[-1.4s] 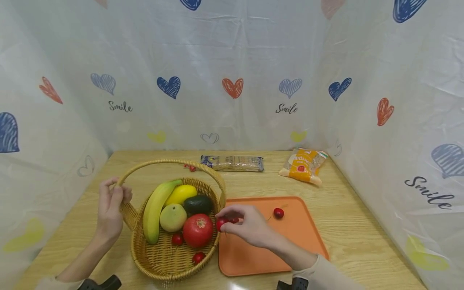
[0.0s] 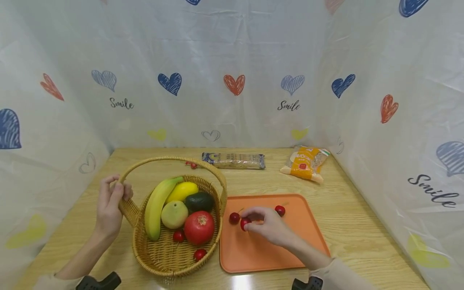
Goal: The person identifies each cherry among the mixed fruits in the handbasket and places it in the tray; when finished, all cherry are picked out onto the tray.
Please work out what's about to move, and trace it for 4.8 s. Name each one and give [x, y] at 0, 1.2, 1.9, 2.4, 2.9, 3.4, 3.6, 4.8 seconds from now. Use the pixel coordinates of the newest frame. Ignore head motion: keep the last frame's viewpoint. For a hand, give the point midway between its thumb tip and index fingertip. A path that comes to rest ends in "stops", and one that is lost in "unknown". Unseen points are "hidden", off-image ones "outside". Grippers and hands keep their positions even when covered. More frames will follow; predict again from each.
red cherry: [245, 223] [235, 249] stops
right hand: [238, 225] [229, 252] [231, 242] [218, 233] [190, 228] [170, 224] [166, 225] unknown

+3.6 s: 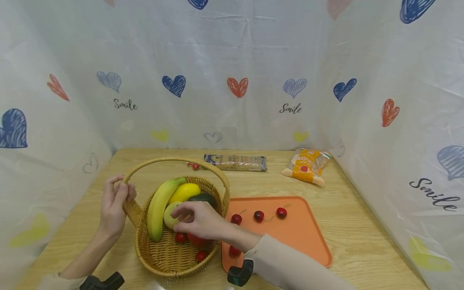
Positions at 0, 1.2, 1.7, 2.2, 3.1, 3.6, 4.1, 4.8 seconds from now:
red cherry: [181, 238] hidden hidden [171, 242] [185, 229] [199, 223] [231, 214] [266, 216]

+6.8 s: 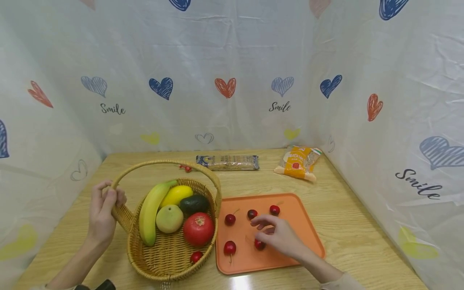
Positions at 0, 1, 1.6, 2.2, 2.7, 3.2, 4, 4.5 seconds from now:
red cherry: [196, 257] [196, 257] [196, 257] hidden hidden [182, 262] [190, 240] [218, 230]
right hand: [249, 232] [179, 231] [174, 238] [172, 257] unknown

